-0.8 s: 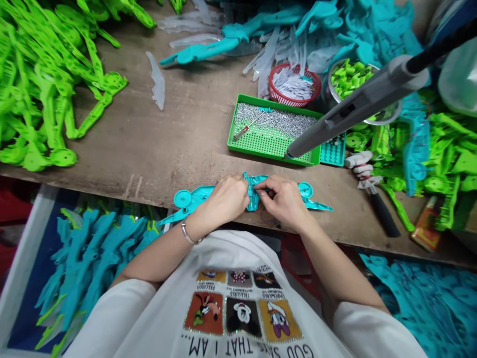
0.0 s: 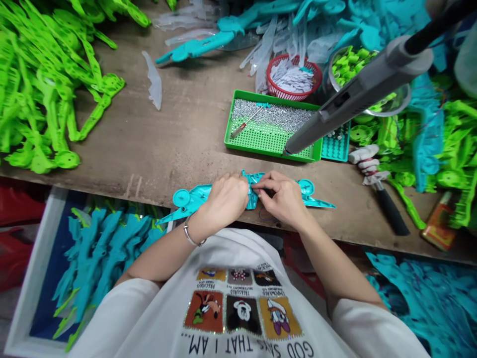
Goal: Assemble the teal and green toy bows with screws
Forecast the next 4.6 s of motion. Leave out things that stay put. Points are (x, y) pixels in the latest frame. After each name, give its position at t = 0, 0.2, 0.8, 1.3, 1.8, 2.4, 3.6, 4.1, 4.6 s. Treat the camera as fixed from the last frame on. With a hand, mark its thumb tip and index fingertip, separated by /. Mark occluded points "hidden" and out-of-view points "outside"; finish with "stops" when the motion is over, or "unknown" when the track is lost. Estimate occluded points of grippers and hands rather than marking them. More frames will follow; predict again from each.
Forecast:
teal bow body half: (251, 186) (249, 186) (248, 186) (255, 185) (258, 185) (259, 184) (263, 176) stops
thin red and blue LED wire: hidden hidden (223, 187) (232, 190) (239, 185) (239, 186) (189, 173) (185, 172) (181, 171)
left hand: (242, 188)/(241, 190) (239, 187)/(239, 189) (215, 191)/(217, 194) (226, 194)/(228, 196) (240, 188)/(242, 178) (238, 187)/(243, 188) (177, 174)/(176, 171) (170, 172)/(167, 171) unknown
right hand: (258, 188)/(250, 188) (256, 188)/(249, 186) (263, 183)/(259, 177) (265, 188)/(263, 175) (269, 187)/(268, 175) (272, 187)/(268, 174) (275, 206)/(278, 210) (283, 196)/(284, 200) (283, 170)/(286, 172)

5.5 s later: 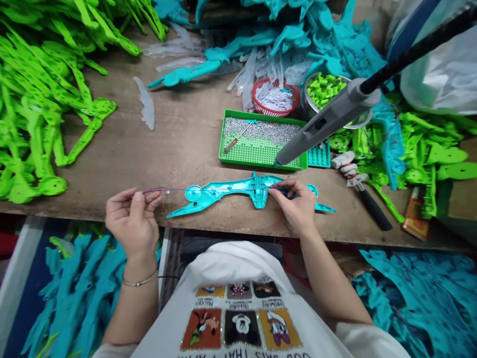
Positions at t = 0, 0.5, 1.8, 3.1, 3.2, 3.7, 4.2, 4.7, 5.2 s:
teal bow body half: (256, 187) (257, 183) (279, 192) stops
green bow limb: (84, 138) (84, 138) (84, 138) (174, 181) (186, 189) (199, 193) (195, 196) (190, 195) (195, 195)
thin red and blue LED wire: (169, 189) (171, 188) (193, 182) (230, 180) (233, 180) (240, 192) (236, 189) (203, 192) (206, 192)
left hand: (143, 192)/(136, 195) (145, 193)/(137, 194) (180, 189)/(178, 189) (166, 185)/(185, 172) (181, 195)/(205, 184) (195, 196)/(218, 195) (225, 234)/(219, 191) (201, 202)/(201, 205) (194, 206)/(185, 192)
right hand: (270, 187)/(276, 186) (274, 180)/(279, 181) (305, 202)/(315, 207) (235, 176)/(236, 181) (236, 176)/(237, 181) (242, 189)/(242, 193) (236, 187)/(236, 190) (201, 197)/(203, 202) (208, 194)/(211, 197)

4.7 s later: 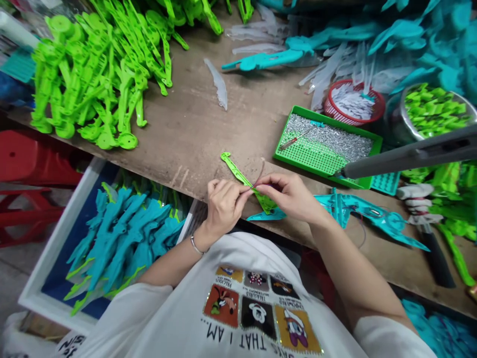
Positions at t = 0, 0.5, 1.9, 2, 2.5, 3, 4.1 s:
thin red and blue LED wire: (256, 182) (254, 182) (260, 187) (258, 185) (255, 183) (254, 175) (245, 174)
left hand: (252, 191)/(249, 194) (241, 193)/(234, 176) (262, 192)/(251, 178) (261, 193)/(251, 176) (258, 194)/(250, 174) (251, 182)/(244, 172) (253, 180)/(242, 169)
right hand: (255, 187)/(253, 191) (256, 185)/(256, 188) (264, 194)/(256, 188) (262, 198)/(253, 188) (255, 198)/(247, 184) (256, 176)/(252, 177) (245, 174)/(240, 170)

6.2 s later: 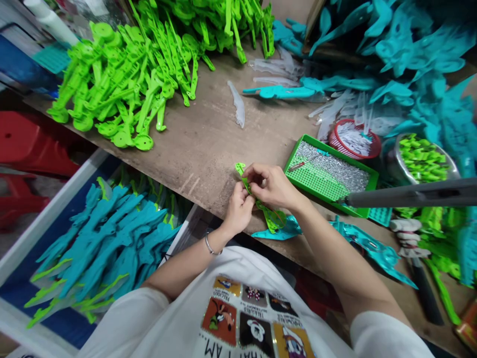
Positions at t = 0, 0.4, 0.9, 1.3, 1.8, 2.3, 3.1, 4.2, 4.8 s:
thin red and blue LED wire: (250, 186) (249, 186) hidden hidden hidden hidden (259, 200) (262, 203) (264, 202)
right hand: (255, 185)/(244, 181) (254, 185)/(246, 176) (255, 184)/(245, 173) (254, 182)/(243, 170) (254, 183)/(247, 170) (254, 192)/(245, 190) (266, 213)/(260, 199) (270, 213)/(265, 212) (270, 209)/(264, 205)

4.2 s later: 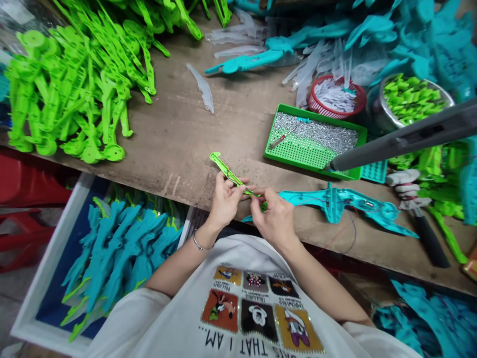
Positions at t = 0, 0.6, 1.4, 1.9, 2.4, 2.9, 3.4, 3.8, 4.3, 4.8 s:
right hand: (255, 196)/(251, 197) (254, 193)/(248, 190) (255, 189)/(251, 188) (251, 196)/(246, 194) (251, 202)/(250, 201) (257, 200)/(255, 200) (259, 197)/(257, 200) (259, 197)/(256, 200) (268, 193)/(267, 197) (263, 201)/(263, 203)

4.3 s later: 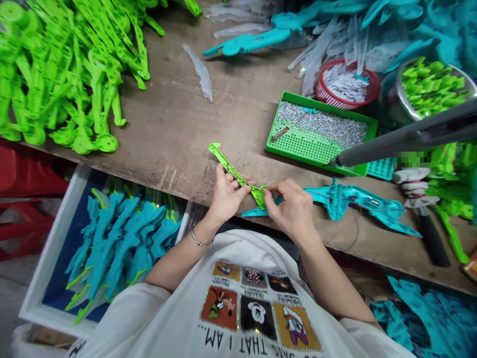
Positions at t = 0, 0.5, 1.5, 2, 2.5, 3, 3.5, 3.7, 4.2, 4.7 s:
thin red and blue LED wire: (250, 180) (251, 183) (273, 190) (276, 190) (278, 189) stops
left hand: (254, 186)/(233, 163) (255, 185)/(231, 163) (277, 214)/(276, 184) (275, 211)/(278, 192) (274, 210)/(280, 191) stops
right hand: (269, 189)/(267, 193) (263, 196)/(263, 199) (278, 192)/(275, 195) (282, 189)/(281, 192) (294, 189)/(284, 192) (296, 190)/(287, 192) (297, 190)/(289, 195) (303, 191)/(290, 194) (316, 188)/(307, 189) (316, 192)/(306, 194)

